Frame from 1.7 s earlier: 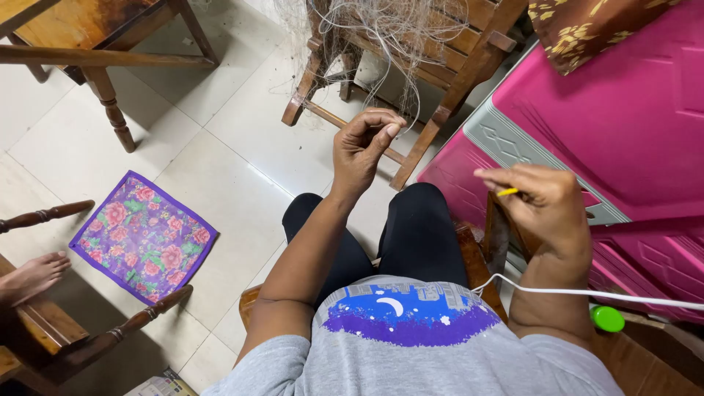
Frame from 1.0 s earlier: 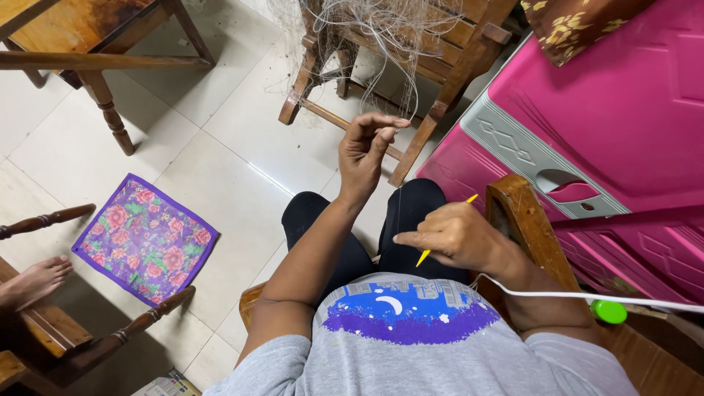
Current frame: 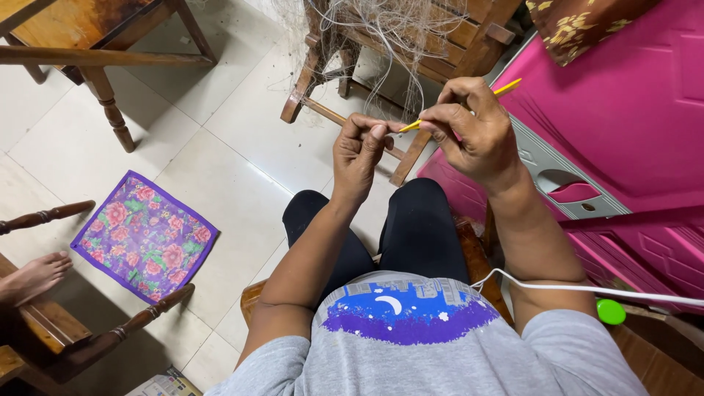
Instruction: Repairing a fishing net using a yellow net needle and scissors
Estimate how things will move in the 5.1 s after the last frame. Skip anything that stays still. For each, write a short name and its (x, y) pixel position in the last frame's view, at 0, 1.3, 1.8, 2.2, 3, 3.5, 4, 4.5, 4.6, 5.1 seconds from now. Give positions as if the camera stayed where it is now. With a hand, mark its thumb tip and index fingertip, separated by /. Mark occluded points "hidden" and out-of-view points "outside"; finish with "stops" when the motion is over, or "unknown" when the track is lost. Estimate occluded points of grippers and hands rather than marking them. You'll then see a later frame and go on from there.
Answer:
yellow net needle: (460, 106) (434, 121) (529, 138) (503, 186) (549, 164) (485, 158) (421, 150) (429, 111) (433, 109) (413, 108)
left hand: (381, 126)/(382, 124) (391, 128)/(394, 125) (403, 136)/(406, 137) (405, 137)/(407, 134) (395, 123)/(388, 99) (294, 102)/(333, 58) (313, 106)/(348, 65) (391, 140)/(382, 110) (391, 125)/(386, 108) (362, 105)/(368, 102)
right hand: (423, 120)/(422, 114) (394, 147)/(395, 132) (521, 147)/(525, 139) (466, 192)/(456, 188) (518, 165)/(519, 161) (448, 144)/(468, 106) (353, 161)/(360, 136) (381, 119)/(385, 113) (384, 117)/(387, 112) (417, 87)/(407, 101)

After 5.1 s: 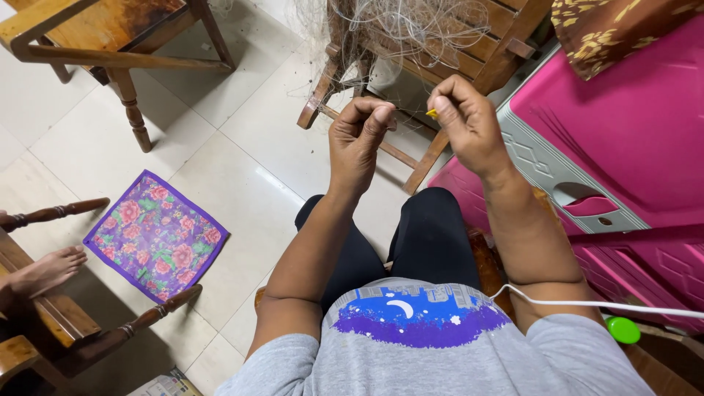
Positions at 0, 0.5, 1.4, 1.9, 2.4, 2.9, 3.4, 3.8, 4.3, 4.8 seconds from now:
yellow net needle: (435, 112) (425, 129) (427, 135) (478, 118) (506, 109) (510, 140) (485, 168) (425, 162) (446, 136) (441, 141)
tangled translucent fishing net: (391, 33) (395, 32) (398, 34) (394, 40) (386, 44) (381, 45) stops
left hand: (386, 108)/(391, 105) (394, 111)/(398, 110) (381, 108)/(383, 109) (358, 114)/(363, 131) (325, 109)/(333, 135) (346, 142)/(323, 135) (339, 140)/(315, 136) (360, 143)/(332, 143) (367, 129)/(366, 132) (355, 118)/(362, 118)
right hand: (439, 92)/(428, 105) (431, 112)/(428, 115) (435, 131)/(422, 134) (522, 101)/(517, 102) (468, 125)/(477, 93) (470, 146)/(466, 145) (453, 160)/(451, 163) (385, 147)/(381, 133) (401, 134)/(407, 128) (388, 139)/(396, 134)

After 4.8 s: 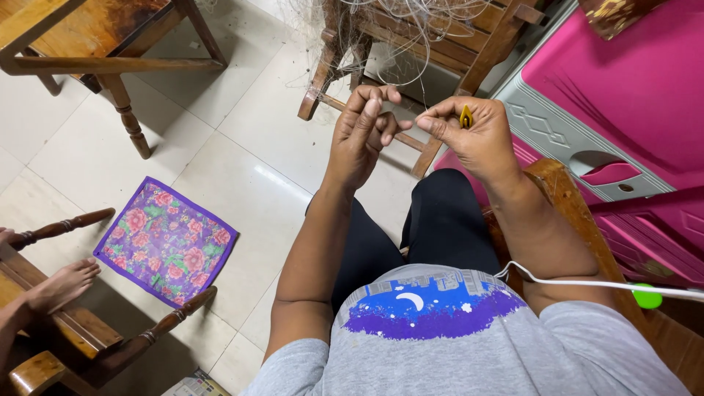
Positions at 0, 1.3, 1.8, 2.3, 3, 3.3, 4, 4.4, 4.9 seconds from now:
yellow net needle: (466, 118) (429, 186) (453, 168) (441, 145) (457, 133) (436, 146) (436, 132) (423, 120) (390, 84)
tangled translucent fishing net: (394, 22) (365, 58) (361, 51) (369, 56) (365, 56) (366, 53) (377, 21) (376, 17) (376, 3)
left hand: (374, 101)/(381, 101) (322, 159)/(313, 161) (345, 132)/(306, 139) (348, 133)/(314, 142) (341, 136)/(304, 142) (350, 129)/(318, 141) (353, 112)/(318, 131) (345, 111)/(317, 134) (339, 113)/(312, 134)
right hand: (410, 120)/(418, 114) (385, 192)/(381, 184) (409, 157)/(401, 155) (393, 124)/(386, 122) (418, 103)/(407, 99) (382, 135)/(376, 133) (375, 121)/(368, 116) (358, 100)/(352, 99) (328, 89)/(306, 65)

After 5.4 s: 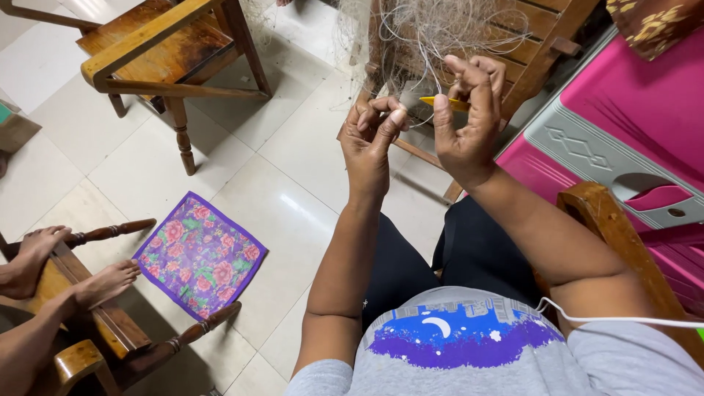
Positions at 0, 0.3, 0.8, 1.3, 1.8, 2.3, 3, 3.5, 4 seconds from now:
yellow net needle: (447, 102) (432, 107) (428, 108) (425, 106) (413, 122) (459, 199) (498, 178) (501, 175) (488, 181)
tangled translucent fishing net: (431, 33) (426, 33) (425, 36) (429, 35) (432, 39) (430, 45) (428, 60) stops
left hand: (400, 113)/(368, 129) (398, 116)/(366, 130) (398, 117)/(367, 129) (402, 118)/(373, 129) (410, 115)/(379, 132) (410, 116)/(380, 132) (426, 130)/(393, 138) (436, 132)/(404, 144) (439, 133)/(403, 140)
right hand: (441, 94)/(448, 64) (425, 102)/(442, 65) (425, 104)/(442, 66) (421, 105)/(440, 67) (422, 152)/(420, 141) (468, 177)/(460, 174) (468, 161)/(462, 157) (461, 158)/(456, 153) (449, 170)/(442, 164)

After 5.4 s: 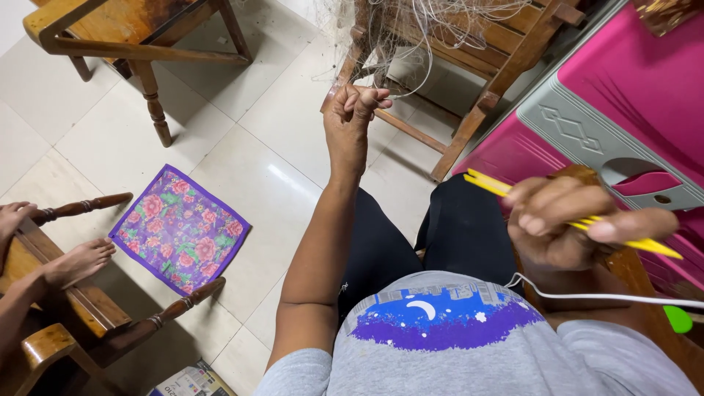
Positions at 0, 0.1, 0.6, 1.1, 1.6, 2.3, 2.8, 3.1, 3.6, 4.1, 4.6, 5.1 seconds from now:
yellow net needle: (570, 213) (533, 183) (430, 122) (432, 125) (423, 127) (546, 158) (506, 164) (520, 147) (597, 80) (463, 116) (437, 120) (438, 153)
tangled translucent fishing net: (407, 24) (406, 26) (416, 28) (418, 22) (421, 22) stops
left hand: (372, 89)/(357, 111) (372, 90)/(369, 109) (415, 111)/(379, 124) (374, 94)/(389, 128) (360, 92)/(387, 127) (413, 121)/(384, 124) (405, 112)/(383, 128) (413, 131)/(390, 133) (423, 130)/(392, 140) (419, 120)/(392, 146) (420, 122)/(392, 147) (416, 114)/(396, 151)
right hand: (584, 241)/(603, 231) (518, 190)/(536, 188) (430, 119)/(429, 119) (431, 122)/(434, 119) (422, 128)/(431, 109) (557, 159)/(582, 155) (463, 175)/(446, 178) (464, 151)/(446, 154) (523, 53)/(501, 58) (474, 91)/(447, 79) (449, 104)/(458, 99) (439, 164)/(445, 173)

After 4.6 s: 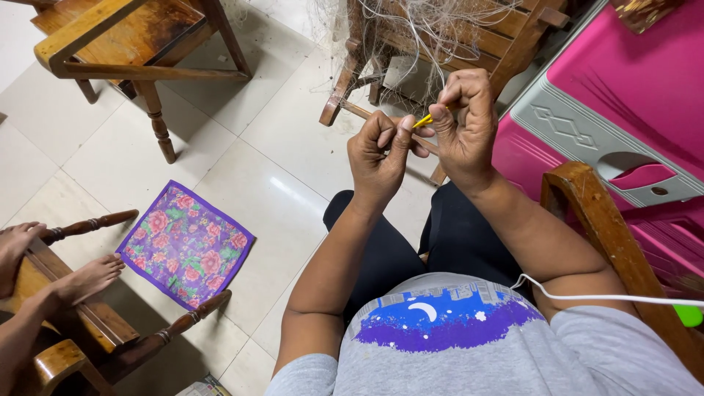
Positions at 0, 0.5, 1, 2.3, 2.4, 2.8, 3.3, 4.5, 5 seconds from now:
yellow net needle: (427, 120) (428, 150) (461, 176) (459, 123) (465, 126) (492, 126) (489, 139) (514, 135) (495, 137)
tangled translucent fishing net: (407, 31) (408, 33) (398, 35) outside outside (422, 1) outside (410, 24) outside
left hand: (411, 122)/(385, 148) (407, 115)/(389, 152) (396, 106)/(377, 140) (386, 142)/(370, 143) (364, 135)/(367, 145) (399, 127)/(378, 134) (396, 140)/(388, 86) (413, 110)/(418, 99) (369, 112)/(373, 121)
right hand: (437, 104)/(445, 99) (430, 161)/(436, 169) (432, 187)/(432, 149) (442, 116)/(442, 124) (448, 119)/(447, 126) (477, 116)/(471, 126) (469, 127)/(464, 137) (485, 123)/(476, 139) (470, 127)/(462, 142)

